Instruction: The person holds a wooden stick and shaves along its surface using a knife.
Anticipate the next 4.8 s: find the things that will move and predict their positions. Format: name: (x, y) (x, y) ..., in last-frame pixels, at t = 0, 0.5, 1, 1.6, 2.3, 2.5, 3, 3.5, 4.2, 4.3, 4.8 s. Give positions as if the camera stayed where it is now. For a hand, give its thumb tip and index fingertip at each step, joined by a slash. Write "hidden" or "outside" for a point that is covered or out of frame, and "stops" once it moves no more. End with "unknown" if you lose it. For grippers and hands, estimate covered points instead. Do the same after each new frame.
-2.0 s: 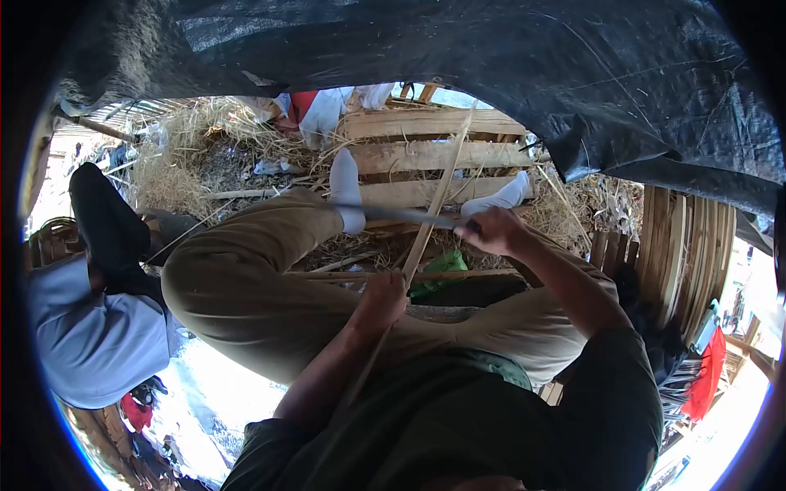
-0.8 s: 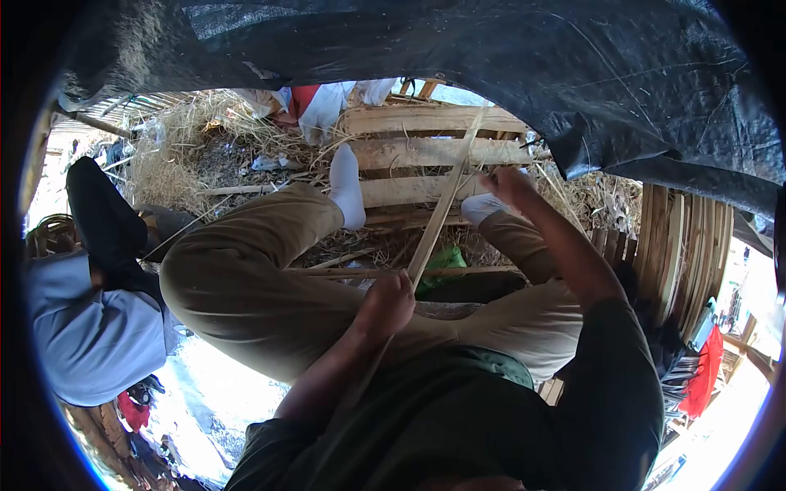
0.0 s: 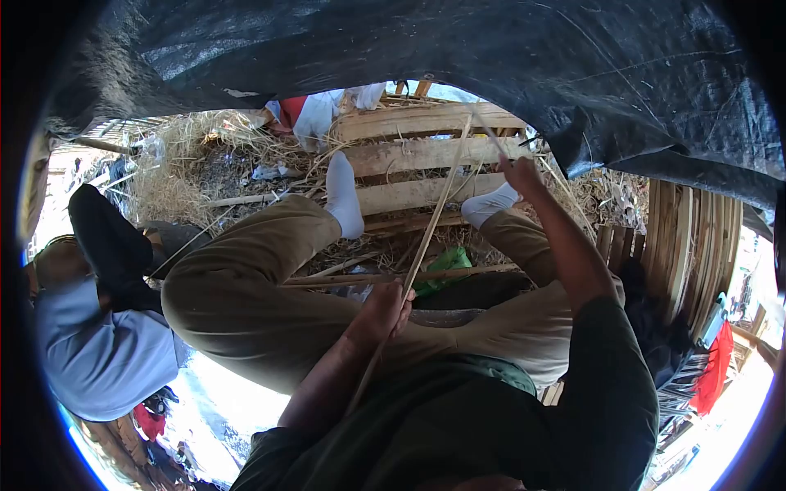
long thin wooden stick: (419, 257) (408, 255) (406, 259) (412, 247) (417, 233) (421, 234) (421, 234) (417, 231) (412, 246) stops
long dark-bladed knife: (494, 139) (480, 185) (456, 170) (438, 171) (438, 171) (438, 171) (438, 171) (438, 171) (438, 171) (439, 170) (448, 166)
left hand: (400, 279)/(412, 301) (394, 272)/(403, 292) (388, 277)/(400, 300) (391, 271)/(401, 296) (392, 262)/(404, 289) (396, 264)/(409, 290) (398, 265)/(410, 291) (390, 265)/(402, 289) (390, 272)/(400, 299) stops
right hand: (500, 159)/(514, 170) (500, 215)/(508, 244) (453, 198)/(458, 203) (446, 178)/(456, 182) (458, 119)/(465, 112) (460, 119)/(462, 124) (462, 118)/(474, 125) (463, 190)/(464, 195) (436, 190)/(450, 192) (431, 202)/(444, 198) (449, 209)/(455, 210)

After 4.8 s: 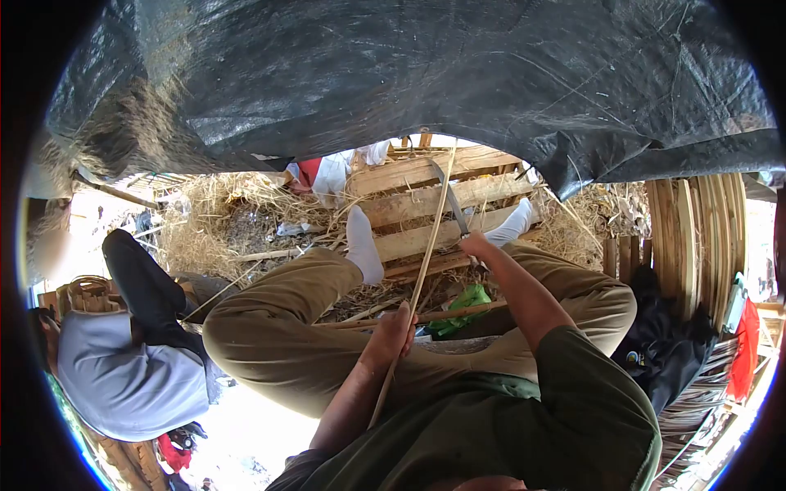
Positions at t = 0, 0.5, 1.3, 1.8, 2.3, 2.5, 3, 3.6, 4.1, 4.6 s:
long thin wooden stick: (419, 281) (419, 286) (422, 302) (425, 302) (420, 300) (423, 306) (420, 307) stops
long dark-bladed knife: (456, 209) (513, 225) (398, 300) (494, 202) (425, 278) (482, 197) (437, 264) (458, 242) (441, 230) (434, 257)
left hand: (406, 302)/(416, 324) (412, 305)/(419, 330) (418, 313)/(421, 339) (420, 312)/(422, 341) (417, 312)/(415, 329) (419, 317)/(420, 343) (421, 321)/(417, 341) (410, 310)/(415, 337) stops
right hand: (459, 248)/(466, 249) (517, 234)/(517, 261) (438, 311)/(464, 303) (495, 215)/(515, 220) (460, 277)/(483, 271) (491, 225)/(514, 234) (467, 270)/(487, 266) (474, 260)/(496, 263) (466, 251)/(490, 250) (466, 255)/(484, 244)

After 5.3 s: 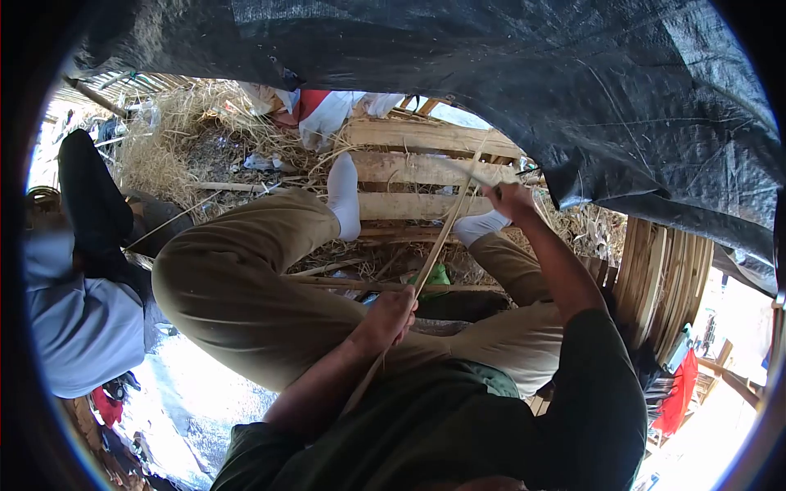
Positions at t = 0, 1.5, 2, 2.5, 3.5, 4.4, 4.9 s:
long dark-bladed knife: (473, 177) (473, 166) (463, 165) (456, 168) (457, 175) (459, 186) (471, 184)
right hand: (485, 189)/(502, 195) (482, 178)/(492, 192) (479, 171)/(492, 191) (473, 181)/(485, 193) (473, 193)/(486, 206) (472, 203)/(482, 216) (487, 200)/(495, 211)

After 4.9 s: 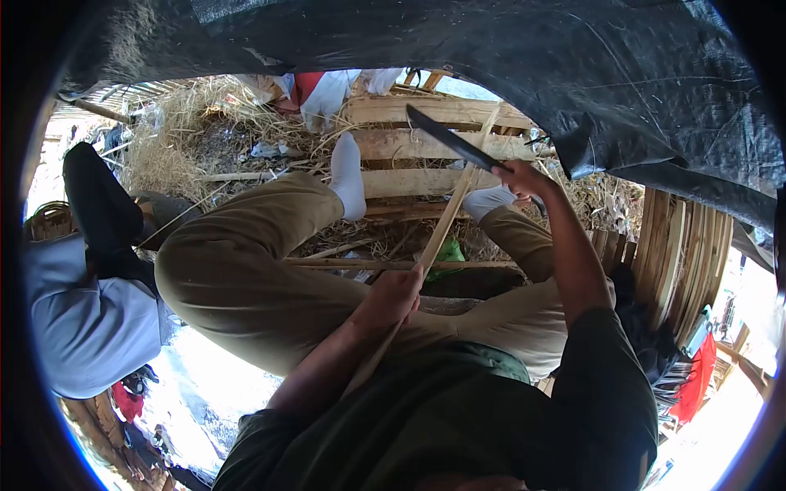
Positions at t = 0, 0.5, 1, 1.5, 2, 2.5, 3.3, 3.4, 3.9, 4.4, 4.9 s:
long thin wooden stick: (434, 245) (426, 245) (426, 243) (422, 251) (420, 245) (417, 252) (424, 250) (423, 251) (424, 250) (423, 248) (428, 240)
long dark-bladed knife: (475, 155) (445, 175) (471, 151) (447, 171) (466, 155) (436, 180) (448, 168) (463, 161) (461, 165) (446, 176) (472, 157)
left hand: (420, 265)/(416, 300) (416, 260)/(413, 293) (412, 259)/(414, 289) (411, 261)/(412, 291) (405, 257)/(411, 285) (407, 260)/(411, 287) (413, 265)/(413, 295) (413, 264)/(414, 294) (416, 264)/(410, 301) (417, 262)/(410, 296) (413, 258)/(417, 291)
right hand: (493, 170)/(502, 183) (472, 192)/(483, 205) (481, 172)/(492, 184) (471, 192)/(480, 204) (474, 175)/(484, 189) (467, 190)/(472, 198) (474, 183)/(484, 193) (476, 176)/(485, 190) (479, 178)/(490, 192) (464, 191)/(475, 212) (478, 176)/(486, 191)

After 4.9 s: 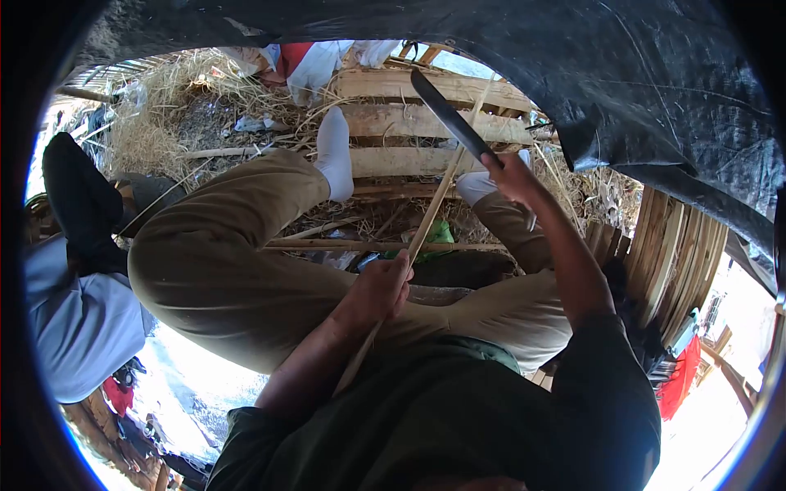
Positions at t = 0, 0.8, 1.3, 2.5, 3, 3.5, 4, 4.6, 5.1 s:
long thin wooden stick: (421, 233) (447, 223) (464, 204) (458, 213) (460, 216) (462, 217) (461, 221) (450, 232) (434, 246)
long dark-bladed knife: (472, 140) (457, 164) (475, 149) (449, 184) (470, 165) (458, 179) (475, 170) (451, 195) (470, 177)
left hand: (405, 253)/(409, 289) (426, 273)/(419, 301) (443, 262)/(439, 290) (443, 257)/(438, 285) (442, 258)/(435, 286) (445, 262)/(441, 283) (447, 258)/(440, 282) (436, 266)/(441, 280) (420, 270)/(423, 287)
right hand: (477, 161)/(484, 177) (484, 184)/(488, 198) (490, 178)/(484, 189) (480, 203)/(481, 215) (484, 198)/(484, 213) (488, 202)/(485, 215) (491, 200)/(489, 214) (482, 224)/(477, 227) (485, 199)/(484, 208)

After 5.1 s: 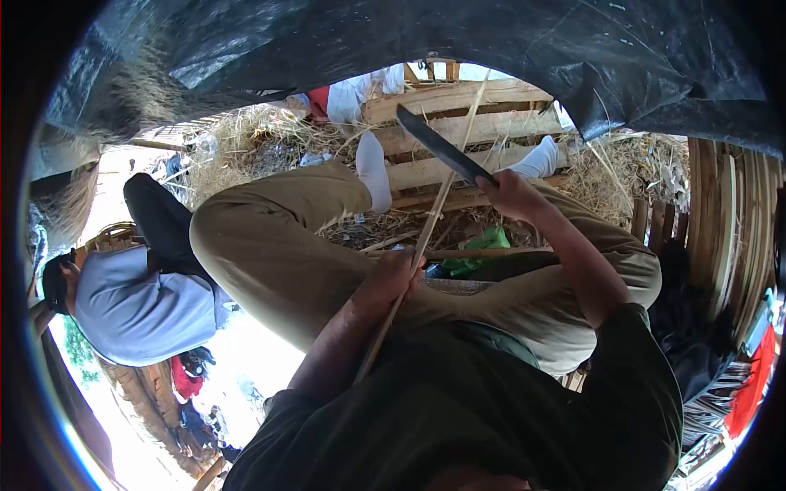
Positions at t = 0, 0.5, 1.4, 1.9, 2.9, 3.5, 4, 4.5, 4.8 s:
long thin wooden stick: (427, 230) (426, 236) (421, 241) (420, 244) (414, 243) (415, 243) (416, 241) stops
long dark-bladed knife: (463, 166) (431, 199) (449, 154) (483, 176) (417, 205) (424, 189) (407, 199) (396, 222) (393, 229)
left hand: (414, 252)/(421, 269) (412, 248)/(417, 270) (408, 250)/(416, 278) (409, 254)/(417, 275) (403, 253)/(410, 280) (404, 250)/(413, 272) (405, 249)/(412, 276) (413, 250)/(417, 270) (409, 245)/(413, 270)
right hand: (479, 183)/(487, 194) (437, 229)/(458, 233) (460, 196)/(473, 235) (488, 212)/(500, 226) (430, 227)/(450, 238) (442, 206)/(456, 237) (423, 226)/(441, 241) (419, 245)/(436, 275) (424, 260)/(438, 295)

